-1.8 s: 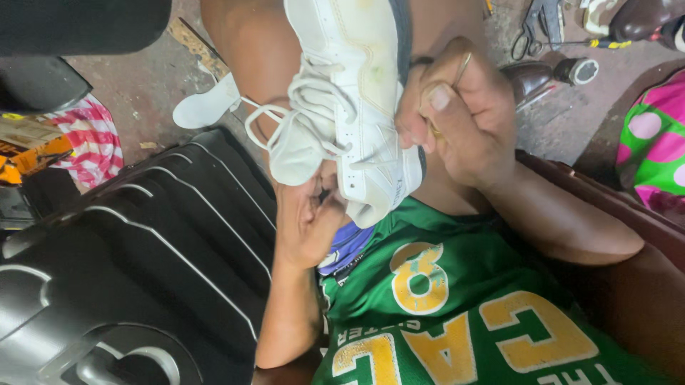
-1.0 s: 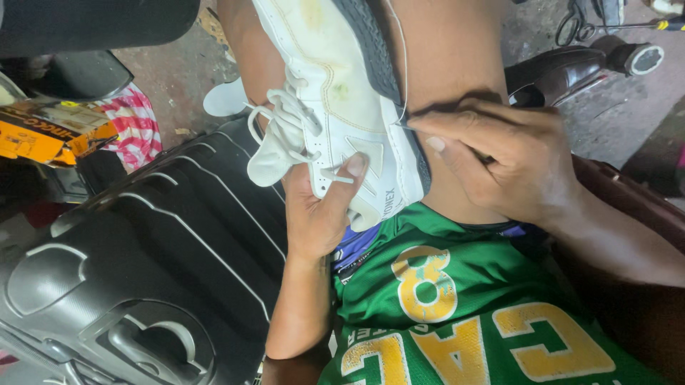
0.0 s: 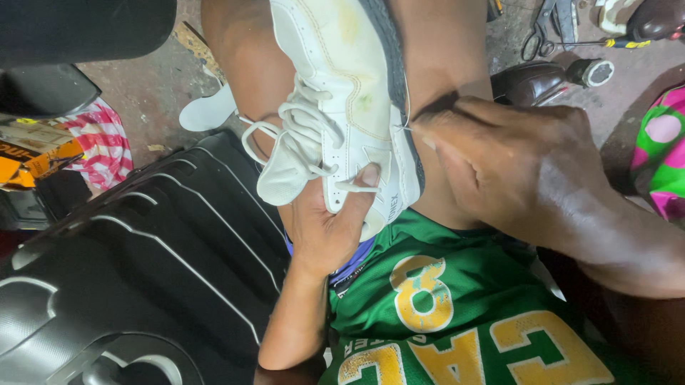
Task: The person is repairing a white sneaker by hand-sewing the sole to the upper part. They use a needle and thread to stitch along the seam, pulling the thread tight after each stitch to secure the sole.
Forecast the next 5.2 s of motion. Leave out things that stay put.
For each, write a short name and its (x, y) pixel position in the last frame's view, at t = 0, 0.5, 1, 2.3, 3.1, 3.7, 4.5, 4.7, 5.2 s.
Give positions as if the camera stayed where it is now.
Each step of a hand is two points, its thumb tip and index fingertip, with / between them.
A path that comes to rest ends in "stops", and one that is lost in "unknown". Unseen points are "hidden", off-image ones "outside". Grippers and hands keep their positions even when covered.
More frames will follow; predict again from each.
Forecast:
white sneaker: (345, 111) (341, 113) (353, 129) (348, 129) (351, 122) (344, 122) (334, 125) (333, 128) (340, 129)
brass-handled stitching awl: (439, 139) (419, 142) (451, 130) (456, 129) (446, 129) (405, 137) (492, 152) (466, 178) (460, 158)
white sewing thread: (407, 96) (335, 170) (278, 228) (265, 209) (274, 202) (263, 207) (425, 141) (435, 195) (393, 176)
left hand: (374, 176)/(376, 172) (368, 172)/(366, 166) (257, 243)/(274, 240) (326, 189)/(335, 173) (359, 191)/(353, 159) (348, 178)/(353, 165) (412, 201)/(417, 178) (396, 180)/(403, 165) (369, 194)/(359, 165)
right hand: (442, 145)/(425, 124) (411, 138)/(429, 127) (423, 138)/(427, 130) (424, 148)/(426, 128) (421, 150)/(427, 126) (391, 160)/(425, 137) (451, 161)/(502, 150) (437, 210)/(451, 183) (436, 164)/(434, 138)

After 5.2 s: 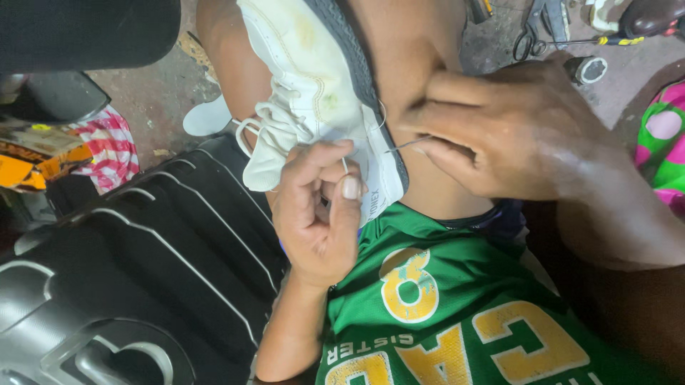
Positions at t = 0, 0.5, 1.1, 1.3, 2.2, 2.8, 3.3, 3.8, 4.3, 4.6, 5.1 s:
white sneaker: (319, 112) (322, 110) (324, 103) (322, 104) (334, 102) (341, 111) (335, 107) stops
brass-handled stitching awl: (439, 140) (437, 126) (441, 149) (460, 150) (453, 92) (439, 121) (429, 141) (417, 132) (408, 115) (422, 119) (436, 132)
white sewing thread: (369, 156) (389, 137) (372, 150) (398, 147) (392, 111) (420, 140) (405, 133) (289, 198) (389, 88) (391, 95) (403, 132)
left hand: (349, 176)/(338, 147) (333, 173)/(329, 131) (349, 158)/(343, 115) (382, 152)/(375, 110) (414, 177)/(364, 118) (346, 211)/(326, 203) (338, 190)/(339, 185) (270, 220)/(257, 213) (351, 175)/(347, 170) (337, 172)/(331, 190) (347, 176)/(330, 153)
right hand: (417, 147)/(413, 121) (429, 141)/(421, 134) (404, 151)/(407, 137) (415, 167)/(418, 149) (418, 93)/(425, 89) (446, 138)/(433, 117) (373, 182)/(398, 102) (370, 174)/(394, 97) (395, 118)/(397, 105) (406, 123)/(417, 113) (420, 141)/(413, 112)

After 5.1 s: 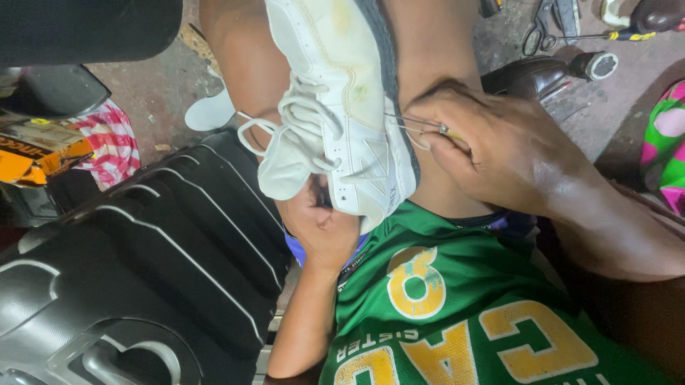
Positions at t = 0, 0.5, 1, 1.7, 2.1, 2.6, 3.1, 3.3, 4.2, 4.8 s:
white sneaker: (342, 105) (344, 101) (339, 103) (339, 104) (332, 111) (335, 105) (335, 107) (336, 109) (356, 119) (389, 116)
brass-handled stitching awl: (445, 130) (476, 106) hidden hidden (446, 148) (445, 141) (432, 134) (432, 133) (453, 113) (453, 119)
white sewing thread: (412, 130) (414, 115) (408, 108) (398, 97) (398, 97) (398, 97) (398, 97) (398, 97) (293, 225) (323, 228)
left hand: (353, 174)/(336, 151) (372, 178)/(367, 152) (368, 182)/(367, 167) (367, 172)/(370, 165) (354, 171)/(357, 160) (355, 174)/(360, 156) (364, 176)/(366, 161) (367, 175)/(364, 162) (294, 232)/(310, 224) (333, 217)/(318, 213)
right hand: (429, 140)/(422, 110) (437, 108)/(460, 117) (377, 130)/(391, 128) (504, 83)/(489, 91) (424, 139)/(408, 120) (436, 131)/(406, 111) (436, 136)/(412, 113) (433, 132)/(412, 113) (418, 117)/(431, 110) (447, 108)/(454, 100)

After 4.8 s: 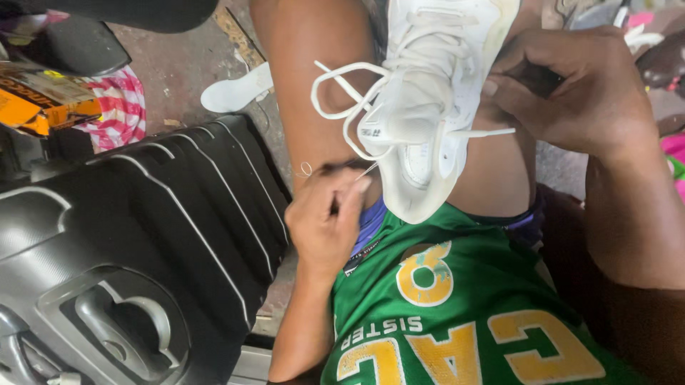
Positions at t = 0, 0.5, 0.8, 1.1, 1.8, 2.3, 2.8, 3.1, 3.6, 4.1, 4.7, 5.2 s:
white sneaker: (433, 86) (405, 80) (404, 79) (401, 73) (378, 93) (379, 89) (384, 78) (387, 80) (384, 80) (395, 63) (387, 66) (401, 69)
brass-handled stitching awl: (502, 87) (503, 91) (506, 85) (498, 86) (457, 88) (455, 84) (450, 70) (448, 80) (526, 83) (528, 114) (507, 97) (488, 94)
white sewing thread: (366, 171) (324, 147) (390, 156) (416, 141) (327, 149) (323, 147) (315, 133) (310, 134) (460, 84) (485, 98) (473, 80) (437, 84)
left hand: (364, 177)/(353, 167) (362, 155)/(374, 163) (364, 187)/(355, 175) (326, 185)/(341, 184) (386, 150)/(381, 138) (385, 141)/(381, 124) (391, 130)/(393, 110) (385, 124)/(388, 114) (359, 139)/(360, 127) (456, 126)/(472, 90) (415, 105)/(416, 100) (385, 112)/(380, 82)
right hand: (492, 82)/(501, 75) (468, 93)/(473, 84) (467, 93)/(473, 80) (465, 91)/(468, 79) (471, 97)/(464, 83) (461, 98)/(463, 77) (462, 94)/(469, 70) (429, 95)/(475, 83) (484, 90)/(540, 97) (473, 118)/(518, 108) (493, 94)/(506, 93) (464, 79)/(465, 74)

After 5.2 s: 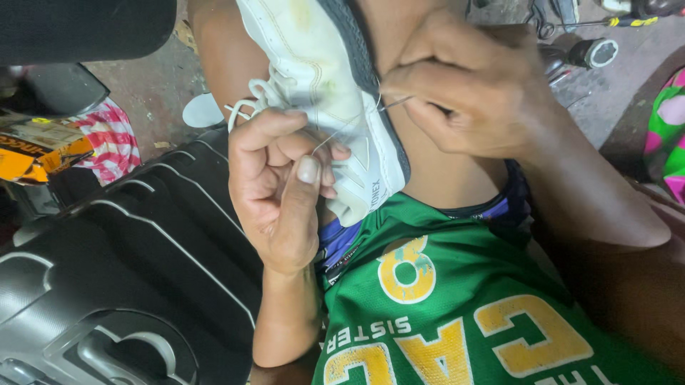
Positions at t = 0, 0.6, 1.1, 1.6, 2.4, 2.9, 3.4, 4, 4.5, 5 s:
white sneaker: (326, 96) (318, 93) (318, 88) (315, 82) (317, 72) (333, 94) (330, 94) (330, 86) stops
brass-handled stitching awl: (428, 103) (438, 121) (467, 114) (441, 103) (468, 108) (485, 112) (425, 120) (414, 113) (404, 85) (452, 43)
white sewing thread: (348, 126) (361, 112) (396, 130) (380, 140) (393, 45) (444, 108) (397, 108) (237, 174) (383, 95) (385, 75)
left hand: (311, 155)/(298, 124) (313, 149)/(300, 105) (393, 138)/(396, 61) (395, 151)/(350, 66) (408, 146)/(347, 67) (306, 207)/(296, 198) (347, 177)/(342, 166) (319, 180)/(302, 150) (342, 158)/(341, 151) (334, 157)/(337, 175)
right hand: (401, 89)/(396, 88) (401, 121)/(408, 106) (423, 134)/(413, 126) (389, 128)/(379, 108) (494, 65)/(489, 51) (477, 114)/(468, 76) (363, 170)/(390, 79) (368, 158)/(389, 71) (398, 82)/(395, 69) (403, 52)/(409, 37)

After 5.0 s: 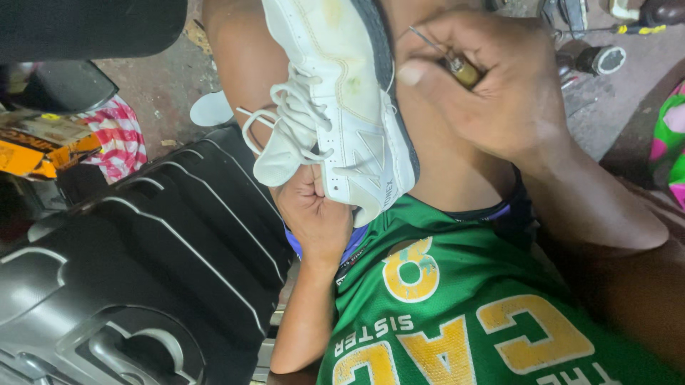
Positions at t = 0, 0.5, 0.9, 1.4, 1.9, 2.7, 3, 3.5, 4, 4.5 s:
brass-handled stitching awl: (456, 64) (458, 86) (463, 113) (453, 109) (457, 124) (462, 143) (451, 137) (447, 131) (438, 119) (412, 121)
white sewing thread: (392, 91) (404, 95) (401, 113) hidden hidden (410, 75) stops
left hand: (339, 166)/(341, 182) (344, 177)/(328, 205) (341, 168)/(323, 188) (367, 166)/(351, 135) (362, 179)/(359, 159) (349, 175)/(352, 159) (350, 171)/(354, 150) (355, 168)/(362, 151) (367, 172)/(370, 159) (358, 165)/(360, 153)
right hand: (410, 70)/(416, 57) (420, 92)/(431, 90) (416, 113)/(429, 82) (403, 113)/(416, 115) (360, 155)/(373, 127) (440, 138)/(425, 113) (426, 126)/(408, 107) (438, 130)/(409, 105) (438, 124)/(420, 106) (401, 117)/(411, 109)

